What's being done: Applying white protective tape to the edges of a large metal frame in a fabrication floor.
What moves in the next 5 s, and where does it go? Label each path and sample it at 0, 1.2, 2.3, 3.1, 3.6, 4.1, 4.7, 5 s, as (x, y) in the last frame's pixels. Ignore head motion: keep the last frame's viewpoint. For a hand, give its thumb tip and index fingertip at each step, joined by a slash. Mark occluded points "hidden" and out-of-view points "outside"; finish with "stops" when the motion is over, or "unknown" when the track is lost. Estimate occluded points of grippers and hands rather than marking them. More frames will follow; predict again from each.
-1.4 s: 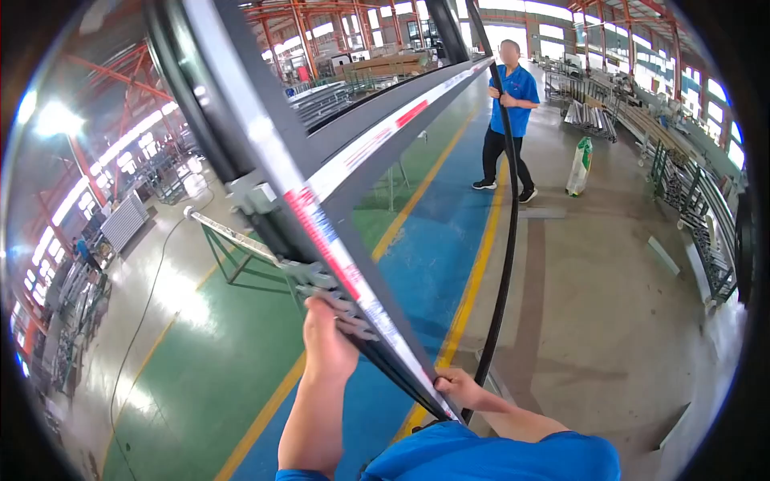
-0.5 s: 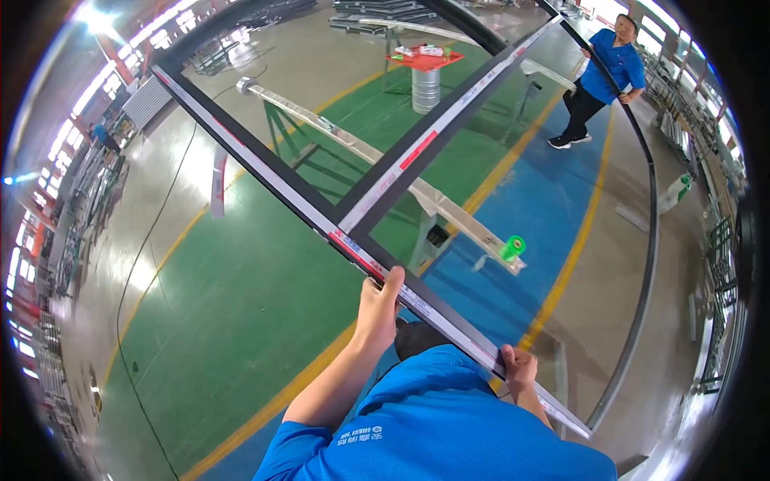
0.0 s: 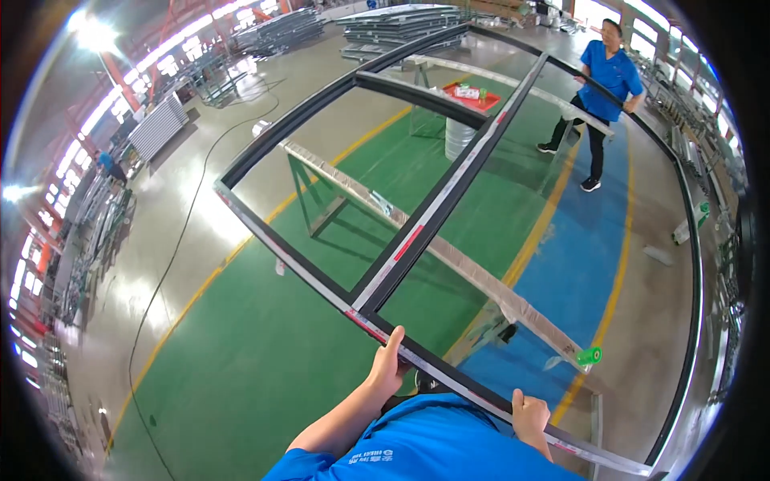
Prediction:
large black metal window frame: (487, 198) (403, 154) (419, 178) (443, 170) (449, 166) (428, 162) (422, 150) (425, 151)
left hand: (397, 331)/(406, 341) (284, 216)/(292, 225) (280, 214)/(289, 225) (282, 253)/(283, 230) (272, 213)/(283, 221) (267, 215)/(281, 222) (246, 198)/(262, 203) (244, 199)/(260, 197)
right hand: (518, 392)/(520, 409) (341, 258)/(345, 278) (340, 250)/(346, 263) (530, 336)/(511, 364) (503, 453)/(495, 476) (321, 188)/(328, 168) (340, 272)/(349, 293) (333, 276)/(343, 297)

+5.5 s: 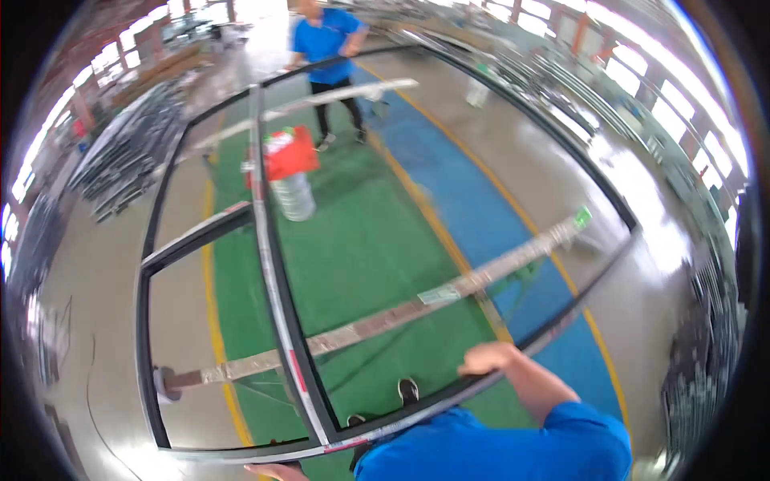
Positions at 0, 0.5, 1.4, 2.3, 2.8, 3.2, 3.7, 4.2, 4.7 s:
large black metal window frame: (337, 216) (319, 228) (303, 241) (307, 251) (248, 237) stops
light blue utility knife: (439, 295) (439, 295) (439, 295) (439, 295) (439, 295) (394, 294) outside outside outside
left hand: (205, 450)/(214, 438) (210, 456)/(220, 435) (200, 466)/(206, 446) (210, 465)/(215, 445) outside outside outside outside outside
right hand: (458, 371)/(473, 371) (446, 370)/(460, 367) (390, 396)/(401, 395) (398, 377)/(406, 378) (452, 289)/(448, 277) (401, 296)/(407, 290) outside (164, 412)/(173, 389) (158, 398)/(163, 379)

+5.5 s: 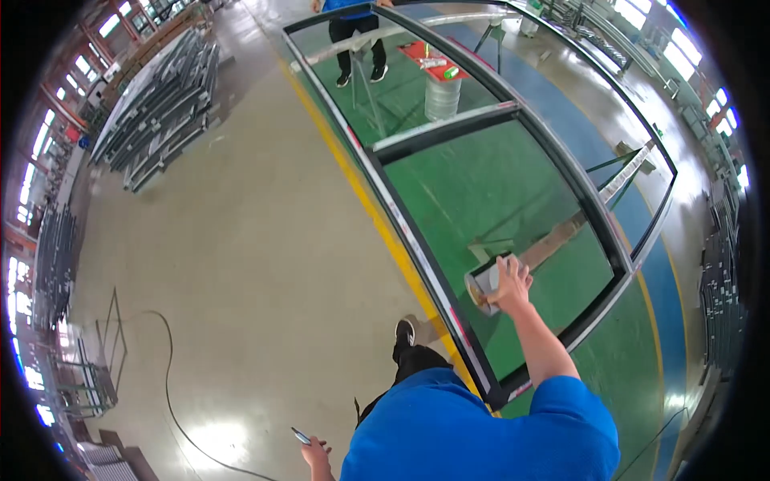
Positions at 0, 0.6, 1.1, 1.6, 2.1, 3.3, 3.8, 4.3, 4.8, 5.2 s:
roll of white protective tape: (491, 284) (480, 290) (477, 295) (473, 302) (471, 301) (322, 308) hidden hidden hidden hidden
light blue utility knife: (306, 439) (272, 326) (295, 306) hidden hidden (299, 309) hidden hidden hidden hidden
left hand: (312, 437)/(312, 437) (280, 323)/(283, 328) (308, 303)/(309, 308) (429, 317)/(432, 320) (441, 324)/(444, 323) (320, 312)/(312, 311) (229, 262)/(228, 262) (195, 235)/(195, 239) (201, 169)/(201, 173) (211, 136)/(211, 141)
right hand: (484, 301)/(501, 258) (475, 312)/(485, 274) (471, 325)/(479, 288) (465, 323)/(477, 287) (463, 312)/(478, 284) (432, 298)/(455, 297) (338, 150)/(354, 150) (319, 94)/(332, 93) (299, 71)/(310, 72) (298, 57)/(306, 64)

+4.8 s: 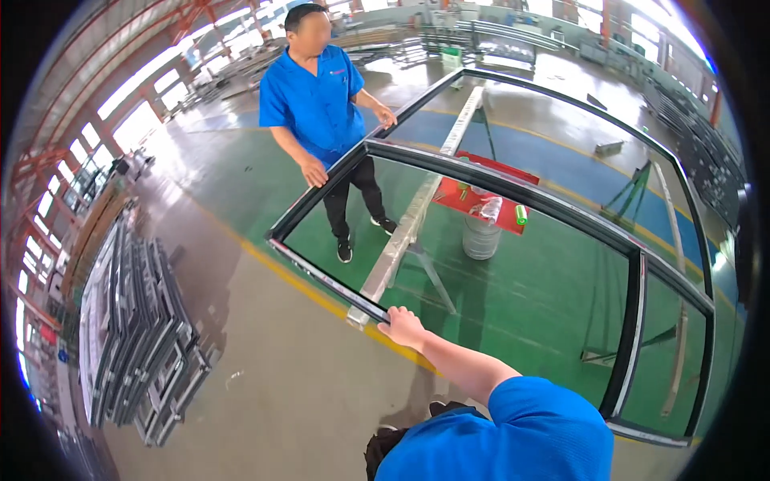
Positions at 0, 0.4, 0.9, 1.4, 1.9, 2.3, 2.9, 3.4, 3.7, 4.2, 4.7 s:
roll of white protective tape: hidden hidden (264, 377) (274, 374) (247, 316) (295, 287) (312, 277) (294, 285) (294, 298) (272, 292) (274, 279)
light blue utility knife: hidden hidden hidden hidden (220, 334) (270, 302) (281, 288) (247, 275) (249, 294) (243, 311) (244, 298)
left hand: outside (261, 424)/(262, 425) (252, 389)/(255, 392) (267, 364)/(269, 368) (232, 335)/(230, 332) (280, 308)/(283, 304) (288, 294)/(281, 285) (246, 273)/(263, 284) (247, 289)/(267, 303) (243, 304)/(262, 314) (249, 295)/(266, 297)
right hand: (380, 327)/(391, 317) (346, 292)/(360, 295) (347, 292)/(361, 304) (347, 308)/(359, 322) (299, 284)/(307, 286) (311, 267)/(316, 273) (347, 250)/(334, 262) (303, 252)/(295, 271) (290, 270)/(285, 291) (331, 254)/(331, 264) (250, 311)/(248, 283)

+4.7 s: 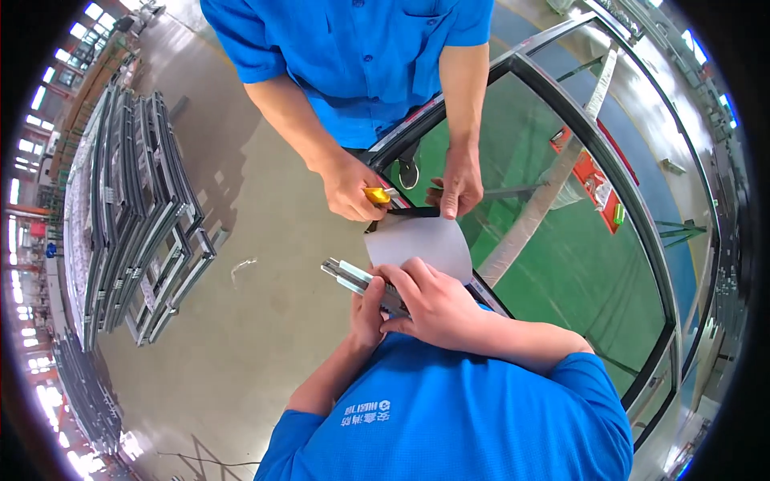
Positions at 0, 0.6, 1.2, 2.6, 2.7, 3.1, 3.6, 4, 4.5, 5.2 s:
roll of white protective tape: (419, 253) (416, 250) (412, 256) (481, 420) (482, 436) (501, 473) outside outside outside outside
light blue utility knife: (363, 285) (480, 241) (481, 239) (524, 399) (525, 417) (538, 454) outside outside outside (621, 471)
left hand: (370, 278)/(394, 275) (393, 282)/(400, 277) (390, 281)/(382, 260) (454, 426)/(453, 411) (456, 442)/(454, 425) outside/(476, 469) outside outside outside outside
right hand: (389, 324)/(385, 272) (457, 251)/(466, 254) (458, 248)/(458, 254) (510, 414)/(510, 412) (511, 430)/(511, 428) (525, 465)/(525, 464) outside outside outside (615, 476)/(614, 475)

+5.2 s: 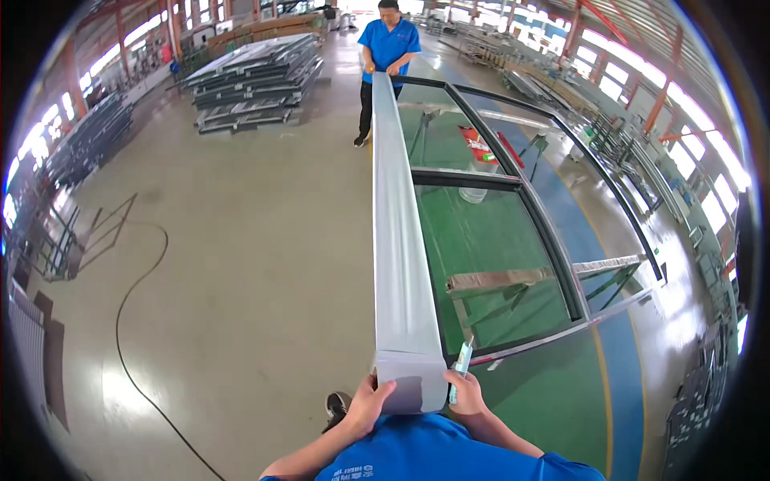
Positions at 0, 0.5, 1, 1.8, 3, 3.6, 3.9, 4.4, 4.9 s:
roll of white protective tape: (411, 382) (483, 389) (478, 391) (468, 392) (453, 387) stops
light blue utility knife: (461, 367) (529, 365) (523, 371) (508, 374) (500, 329) (485, 352) (468, 359) stops
left hand: (392, 382)/(389, 379) (471, 398)/(457, 398) (466, 395)/(455, 399) (450, 395)/(442, 397) (443, 381)/(427, 387) stops
right hand: (445, 378)/(443, 374) (514, 389)/(512, 377) (509, 390)/(507, 383) (497, 382)/(496, 384) (493, 330)/(484, 339) (485, 357)/(487, 360) (477, 361)/(476, 364) (475, 366)/(476, 355) (474, 366)/(472, 355)

